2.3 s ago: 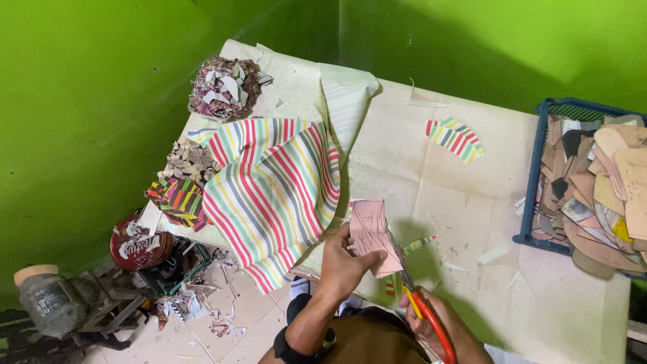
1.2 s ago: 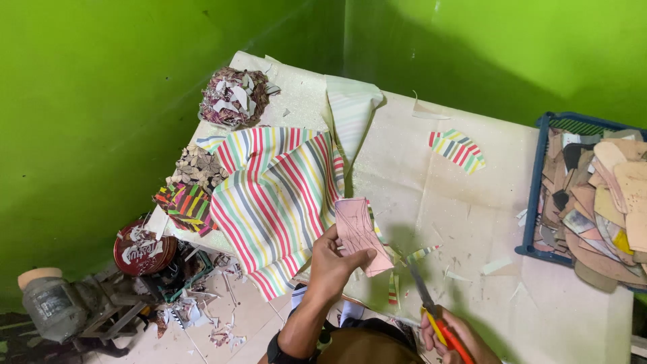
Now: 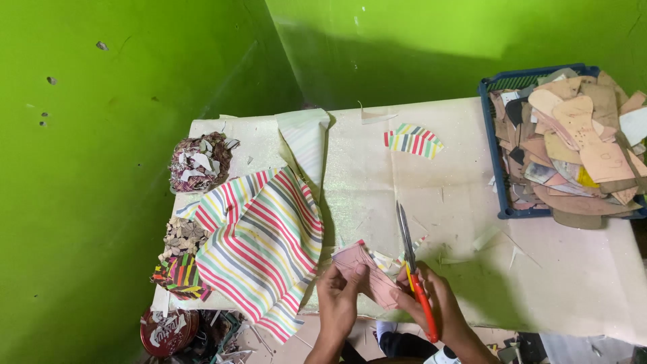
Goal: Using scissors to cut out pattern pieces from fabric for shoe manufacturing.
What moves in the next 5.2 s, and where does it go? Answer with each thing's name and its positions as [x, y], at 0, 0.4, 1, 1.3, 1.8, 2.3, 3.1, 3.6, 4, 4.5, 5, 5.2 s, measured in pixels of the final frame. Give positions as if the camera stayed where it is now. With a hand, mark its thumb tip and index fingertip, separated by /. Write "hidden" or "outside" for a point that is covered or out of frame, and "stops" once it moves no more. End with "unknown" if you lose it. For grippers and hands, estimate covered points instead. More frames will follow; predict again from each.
scissors with red and yellow handles: [412, 269] [433, 321] [414, 315] [409, 315] [404, 320] [402, 321] [406, 324] [407, 325] [406, 327] [404, 332] [400, 328] [399, 326]
pink cardboard pattern template: [368, 275] [344, 274] [358, 287] [360, 291] [357, 295] [358, 294] [366, 299] [365, 302] [365, 304] [368, 307] [363, 305] [360, 303]
small striped fabric piece: [382, 263] [349, 260] [367, 272] [370, 276] [368, 280] [371, 279] [375, 282] [373, 282] [372, 282] hidden hidden hidden
left hand: [362, 267]/[363, 258] [334, 265]/[337, 253] [350, 275]/[354, 270] [350, 279]/[355, 274] [347, 282]/[353, 277] [349, 282]/[354, 276] [357, 286]/[362, 282] [355, 288]/[363, 287] [355, 289]/[361, 288] [358, 293]/[363, 287] [353, 292]/[359, 286] [351, 290]/[358, 286]
right hand: [394, 293]/[402, 281] [444, 338]/[431, 332] [423, 311]/[413, 326] [413, 317]/[401, 320] [407, 350]/[393, 323] [399, 342]/[393, 332] [401, 346]/[396, 331] [415, 354]/[406, 341] [404, 352]/[392, 329] [397, 357]/[389, 328] [395, 353]/[385, 333] [399, 355]/[384, 327]

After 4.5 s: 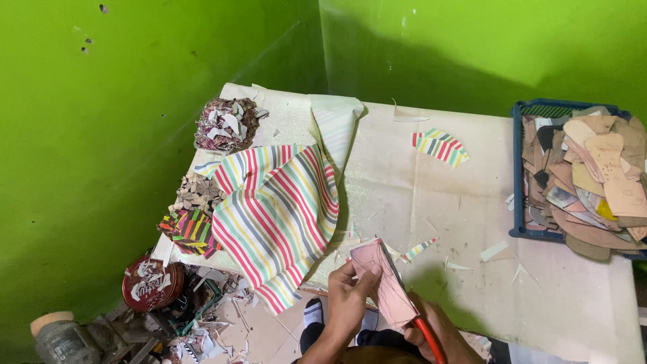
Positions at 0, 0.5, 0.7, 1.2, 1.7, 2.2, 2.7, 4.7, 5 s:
scissors with red and yellow handles: [413, 313] [410, 310] [408, 308] [411, 305] [408, 301] [450, 277] [434, 272] [357, 298] [335, 296]
pink cardboard pattern template: [384, 283] [380, 281] [378, 278] [383, 281] [373, 273] [387, 271] [398, 277] [310, 273] [270, 282]
left hand: [377, 268]/[382, 265] [372, 266]/[378, 263] [371, 265]/[377, 263] [377, 265]/[383, 263] [366, 259]/[370, 259] [382, 260]/[386, 259] [391, 258]/[395, 256] [301, 245]/[310, 244] [260, 251]/[270, 248]
right hand: [408, 333]/[396, 310] [406, 329]/[391, 314] [409, 332]/[390, 309] [406, 327]/[390, 304] [423, 340]/[407, 327] [419, 300]/[424, 286] [413, 290]/[420, 281] [329, 312]/[340, 286] [331, 316]/[336, 282]

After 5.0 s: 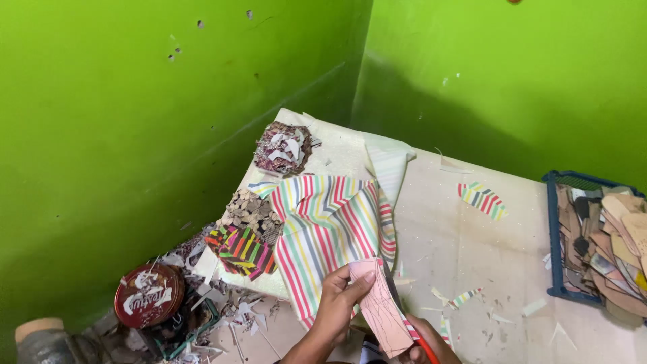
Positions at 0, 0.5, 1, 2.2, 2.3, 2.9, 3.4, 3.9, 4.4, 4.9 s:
scissors with red and yellow handles: [412, 330] [387, 332] [392, 353] [385, 356] [386, 356] [393, 354] [410, 345] [446, 319] [466, 306] [471, 301]
pink cardboard pattern template: [381, 307] [353, 317] [361, 331] [356, 342] [357, 341] [372, 347] [392, 344] [406, 320] [435, 285] [459, 285]
left hand: [371, 275]/[378, 273] [344, 286]/[350, 284] [353, 302]/[359, 301] [351, 311]/[358, 309] [351, 310]/[359, 307] [368, 315]/[374, 316] [390, 313]/[396, 315] [402, 292]/[408, 291] [422, 261]/[424, 261] [449, 277]/[445, 266]
right hand: [417, 350]/[406, 315] [383, 357]/[367, 310] outside/[373, 329] outside/[374, 340] outside/[373, 335] outside/[376, 336] outside/[396, 329] [436, 340]/[439, 337] [467, 326]/[476, 310] [474, 322]/[481, 308]

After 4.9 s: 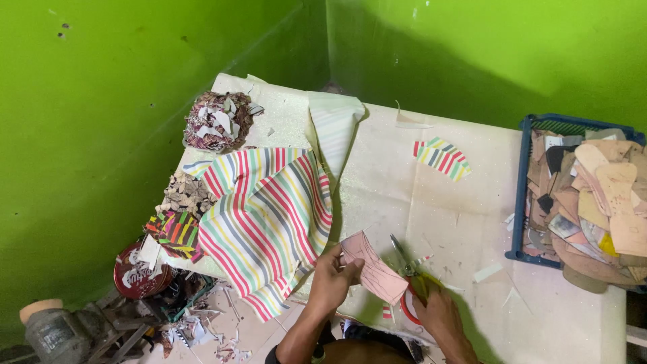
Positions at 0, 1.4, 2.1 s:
pink cardboard pattern template: [372, 268] [314, 230] [338, 244]
small striped fabric piece: hidden [332, 235] [384, 228]
left hand: [360, 260]/[361, 247] [332, 243]/[330, 214] [350, 251]/[353, 230]
right hand: [413, 294]/[423, 279] [336, 258]/[348, 238] [408, 207]/[409, 204]

